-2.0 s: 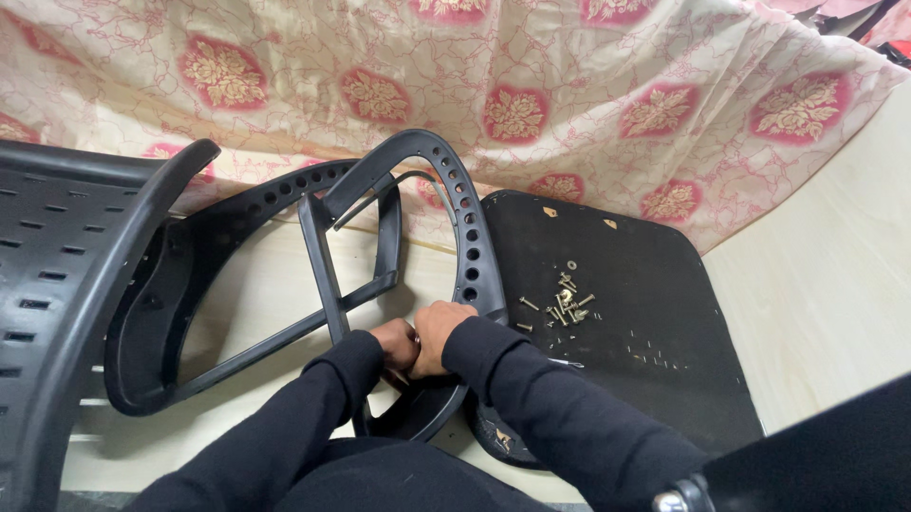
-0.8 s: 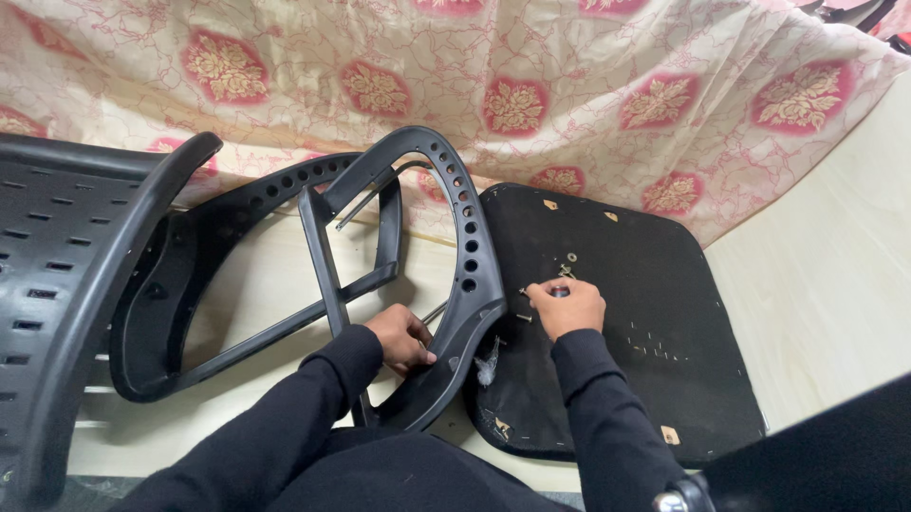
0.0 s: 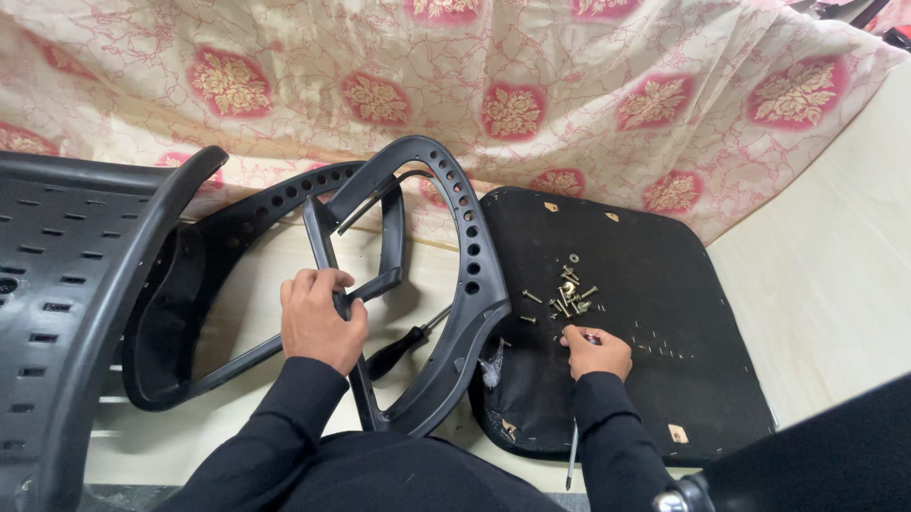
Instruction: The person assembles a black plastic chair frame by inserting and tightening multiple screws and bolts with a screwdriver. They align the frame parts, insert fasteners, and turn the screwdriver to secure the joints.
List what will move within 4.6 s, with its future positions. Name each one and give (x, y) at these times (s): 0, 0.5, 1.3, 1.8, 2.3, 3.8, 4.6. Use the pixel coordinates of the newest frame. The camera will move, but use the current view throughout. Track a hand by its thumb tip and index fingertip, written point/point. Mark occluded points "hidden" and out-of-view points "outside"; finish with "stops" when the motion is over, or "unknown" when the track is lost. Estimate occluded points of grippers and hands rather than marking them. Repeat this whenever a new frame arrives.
black plastic armrest frame with round holes: (481, 260) (479, 263) (475, 256) (470, 246) (466, 238) (470, 250) (473, 248)
red and black screwdriver with gray cap: (591, 338) (585, 343) (589, 333) (576, 275) (444, 308) (412, 370) (392, 391)
left hand: (358, 302)/(347, 285) (384, 377)/(366, 390) (376, 386)/(377, 387) (377, 359)/(377, 368) (374, 370)/(374, 381) (380, 371)/(374, 385) (376, 376)/(374, 389)
right hand: (568, 331)/(566, 336) (566, 335)/(565, 339) (568, 323)/(567, 325) (576, 251)/(597, 217) (446, 292)/(470, 255) (381, 372)/(402, 370) (388, 402)/(403, 393)

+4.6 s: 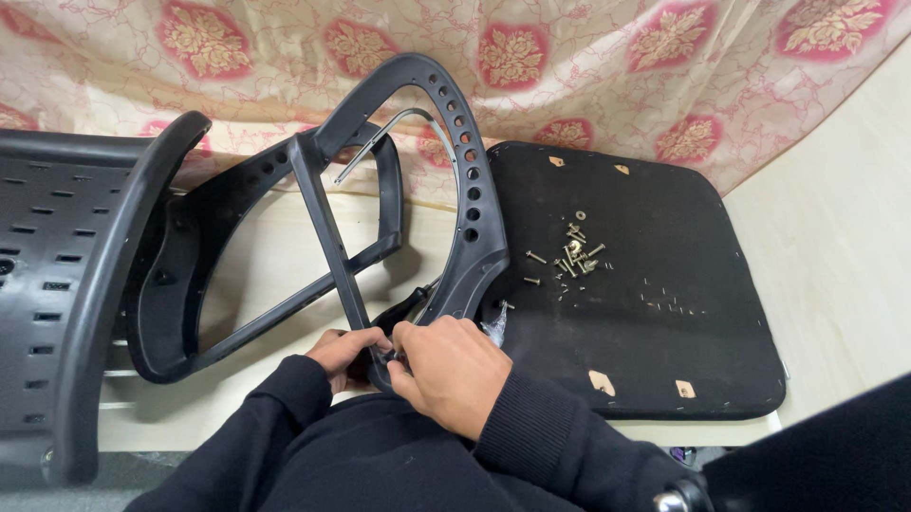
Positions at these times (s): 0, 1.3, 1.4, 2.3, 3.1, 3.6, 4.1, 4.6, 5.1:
black plastic armrest frame with round holes: (481, 206) (451, 169) (447, 162) (440, 154) stops
red and black screwdriver with gray cap: (394, 356) hidden hidden hidden (515, 238) (514, 243) stops
left hand: (385, 339)/(385, 351) (444, 276)/(468, 307) (453, 268)/(473, 296) (459, 272)/(467, 287) stops
right hand: (390, 366)/(406, 358) (490, 284)/(501, 276) (495, 265)/(506, 259) (491, 249)/(496, 236) (480, 229)/(505, 223) (493, 237)/(510, 223) (500, 244)/(530, 216) (490, 238)/(512, 224) (489, 241)/(505, 218)

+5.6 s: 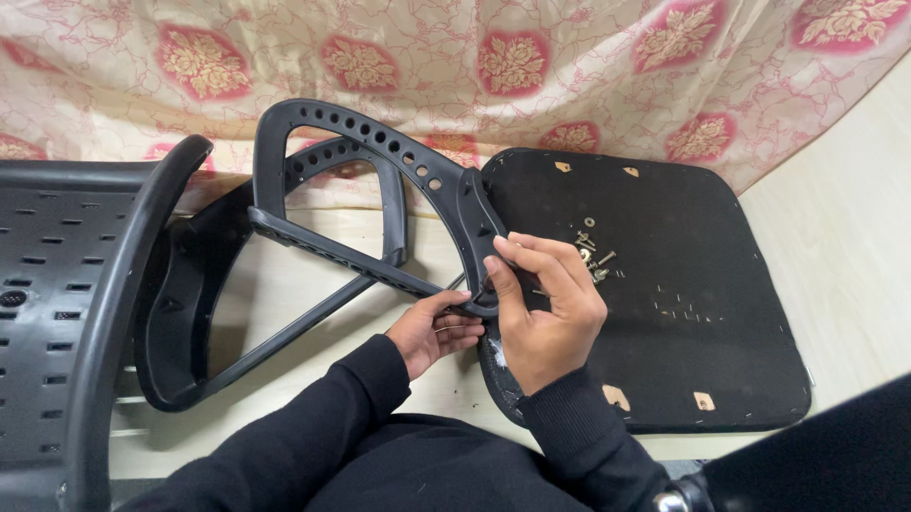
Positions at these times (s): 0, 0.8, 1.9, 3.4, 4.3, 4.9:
red and black screwdriver with gray cap: (501, 265) (502, 267) (500, 259) (494, 267) (494, 255) (492, 249)
right hand: (491, 258)/(501, 241) (497, 250)/(519, 248) (491, 253)/(510, 241) (502, 243)/(508, 226) (490, 250)/(504, 239) (488, 247)/(502, 228)

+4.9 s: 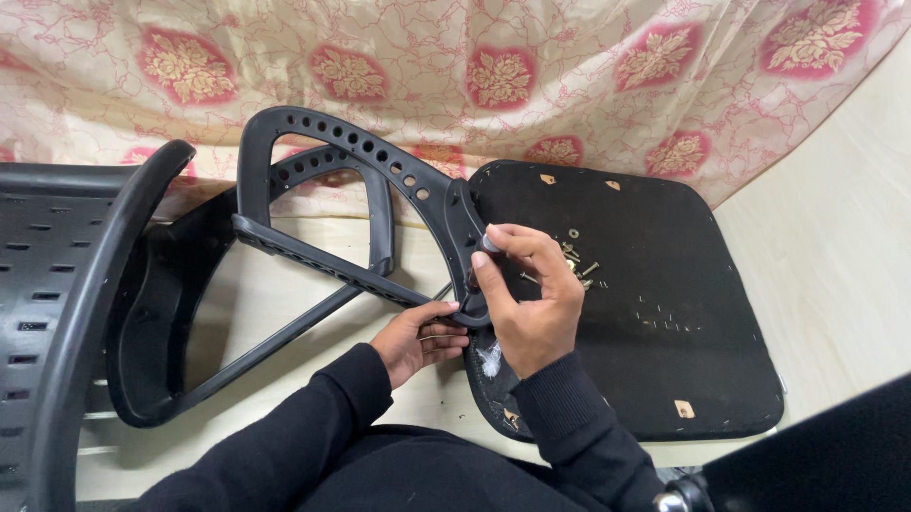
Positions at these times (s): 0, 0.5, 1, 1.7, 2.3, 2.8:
red and black screwdriver with gray cap: (481, 259) (479, 268) (475, 271) (491, 275) stops
right hand: (477, 257)/(491, 239) (485, 255)/(491, 231) (480, 254)/(482, 234) (502, 256)/(514, 244) (516, 252)/(527, 248) (505, 254)/(520, 249)

